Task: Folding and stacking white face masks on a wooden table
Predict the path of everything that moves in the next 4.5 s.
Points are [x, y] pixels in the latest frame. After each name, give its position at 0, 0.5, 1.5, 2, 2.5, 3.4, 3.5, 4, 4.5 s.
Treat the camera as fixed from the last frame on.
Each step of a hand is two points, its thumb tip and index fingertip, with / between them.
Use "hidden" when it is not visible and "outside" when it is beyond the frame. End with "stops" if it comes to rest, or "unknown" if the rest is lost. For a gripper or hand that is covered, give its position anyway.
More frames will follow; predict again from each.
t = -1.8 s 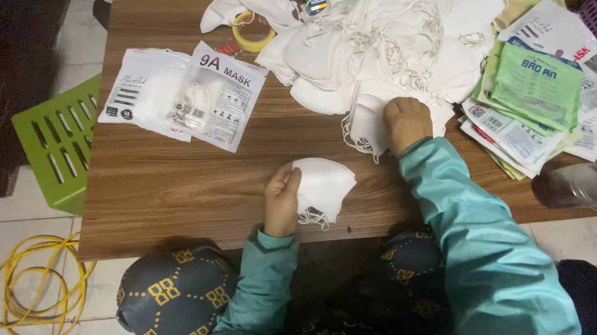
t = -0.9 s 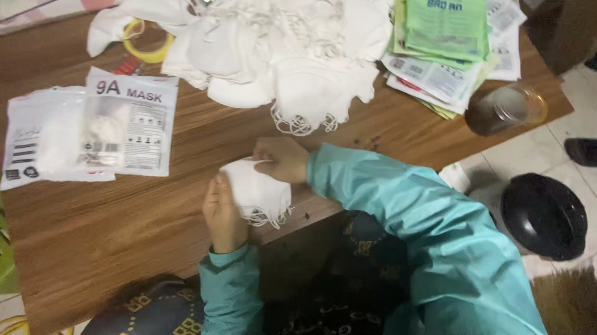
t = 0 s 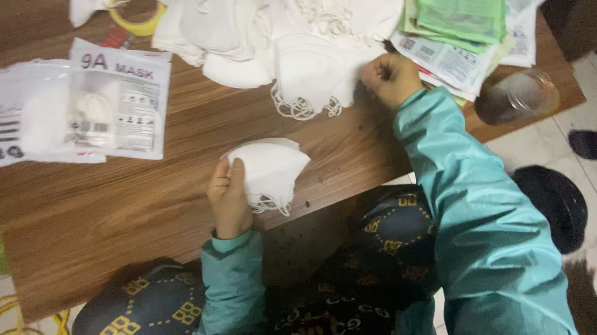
white folded face mask: [310, 71] [303, 75] [271, 165] hidden hidden hidden hidden hidden hidden
white folded face mask: hidden hidden [274, 83] [274, 83] [274, 83] [274, 83] [274, 83] [274, 83] [294, 71]
left hand: [238, 161]/[243, 152] [248, 165]/[251, 158] [228, 153]/[240, 143] [247, 159]/[252, 150] [244, 158]/[249, 148] [236, 159]/[241, 149] [236, 162]/[244, 151] [237, 159]/[243, 151] [224, 162]/[218, 144]
right hand: [360, 71]/[369, 77] [325, 89]/[329, 56] [309, 135]/[305, 136] [367, 145]/[369, 123] [372, 141]/[377, 119] [292, 181]/[298, 177] [240, 294]/[278, 283] [257, 259]/[237, 226] [317, 94]/[315, 58]

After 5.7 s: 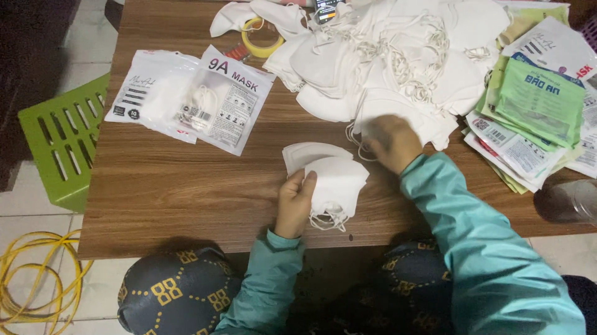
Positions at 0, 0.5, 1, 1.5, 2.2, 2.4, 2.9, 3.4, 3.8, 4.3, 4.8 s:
white folded face mask: [382, 110] [383, 122] [368, 134] [338, 184] hidden hidden hidden hidden hidden hidden hidden
right hand: [366, 140]/[373, 126] [389, 136]/[399, 102] [391, 116]/[390, 111] [345, 162]/[344, 158] [386, 133]/[404, 100] [388, 134]/[403, 102] [395, 124]/[403, 112] [399, 119]/[403, 103] [401, 120]/[408, 115] [397, 122]/[404, 111] [401, 123]/[407, 116]

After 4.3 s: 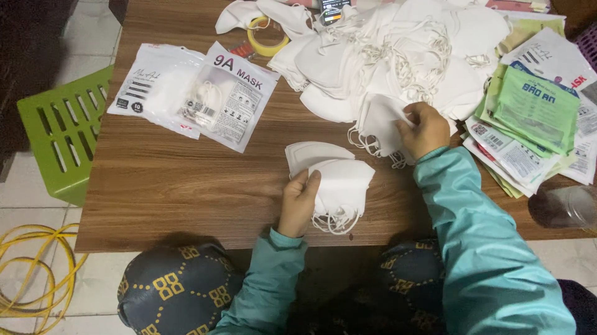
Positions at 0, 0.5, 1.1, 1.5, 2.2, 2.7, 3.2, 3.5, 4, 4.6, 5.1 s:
white folded face mask: [385, 121] [385, 126] [385, 124] [383, 122] [378, 149] [346, 183] stops
right hand: [399, 123]/[407, 113] [403, 124]/[409, 118] [398, 125]/[407, 117] [401, 120]/[407, 115] [393, 130]/[391, 116] [347, 168]/[342, 154] [345, 168]/[344, 159] [349, 162]/[343, 158] [352, 166]/[345, 156] stops

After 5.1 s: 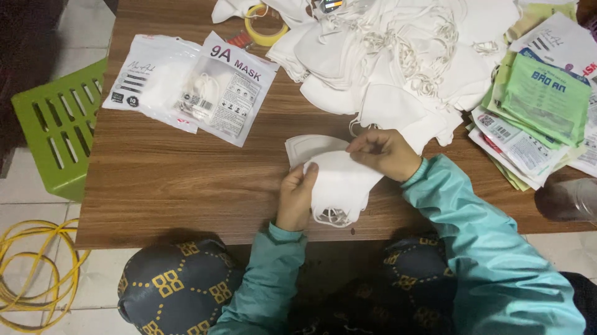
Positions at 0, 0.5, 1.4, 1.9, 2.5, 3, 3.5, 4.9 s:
white folded face mask: [391, 108] [391, 108] [391, 108] [387, 111] [382, 114] [390, 116] [348, 166] hidden
left hand: [316, 164]/[322, 165] [304, 160]/[317, 162] [310, 157]/[320, 159] [318, 170]/[314, 154] [318, 172]/[321, 161] [318, 173]/[320, 162] [311, 160]/[324, 165] [310, 164]/[316, 159]
right hand: [353, 158]/[348, 151] [360, 147]/[355, 140] [346, 156]/[342, 150] [393, 131]/[407, 98] [400, 116]/[401, 104] [414, 102]/[416, 96] [362, 142]/[358, 139] [402, 104]/[406, 96]

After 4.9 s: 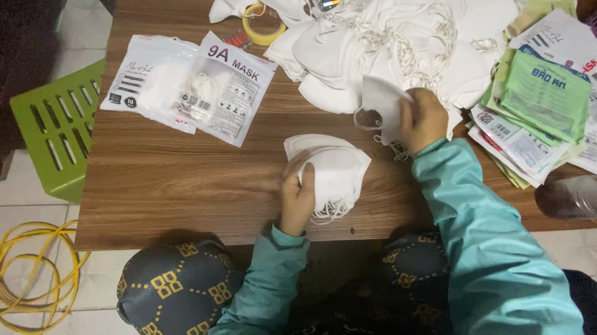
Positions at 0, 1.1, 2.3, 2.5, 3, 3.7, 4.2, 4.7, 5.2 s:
stack of white face masks: [336, 177] [330, 169] [329, 177] [328, 176] [330, 178] [380, 122] [379, 124] [379, 124] [378, 130]
white folded face mask: [384, 106] [330, 153] [328, 171] [324, 167] [280, 155] [304, 165] [313, 168] stops
left hand: [309, 163]/[314, 159] [291, 163]/[301, 150] [298, 162]/[308, 149] [291, 165]/[302, 153] [245, 153]/[259, 148] [273, 153]/[283, 148] [290, 157]/[296, 151] [293, 160]/[297, 155] [295, 160]/[299, 154]
right hand: [401, 103]/[405, 94] [350, 143]/[349, 139] [341, 161]/[338, 157] [335, 163]/[337, 153] [320, 177]/[323, 134] [387, 125]/[413, 82] [389, 128]/[395, 104] [393, 121]/[394, 111] [388, 128]/[390, 113]

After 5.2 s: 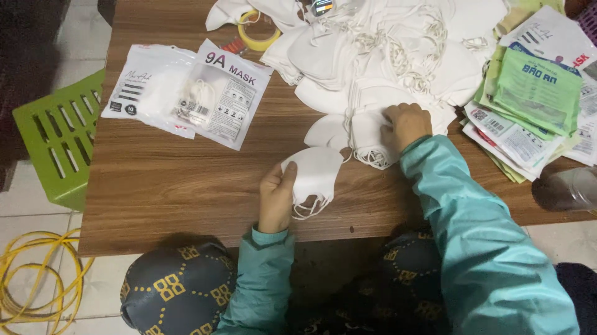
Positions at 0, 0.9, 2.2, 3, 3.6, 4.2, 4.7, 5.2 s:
stack of white face masks: [376, 130] [359, 161] [336, 178] [326, 185] [237, 152] [239, 156] [305, 164] [324, 161]
white folded face mask: [327, 131] [327, 131] [327, 131] [327, 131] [293, 183] [312, 168] [319, 174] hidden
white folded face mask: [314, 173] [302, 166] [304, 176] hidden hidden hidden hidden hidden
left hand: [294, 162]/[298, 156] [291, 162]/[295, 152] [298, 160]/[307, 154] [309, 175]/[313, 164] [243, 165]/[230, 152] [247, 162]/[236, 150] [298, 162]/[302, 158] [308, 135]/[315, 139]
right hand: [385, 128]/[387, 114] [364, 136]/[364, 126] [331, 154]/[332, 147] [318, 150]/[318, 150] [286, 177]/[287, 154] [315, 160]/[322, 149] [333, 155]/[338, 141] [383, 135]/[403, 97]

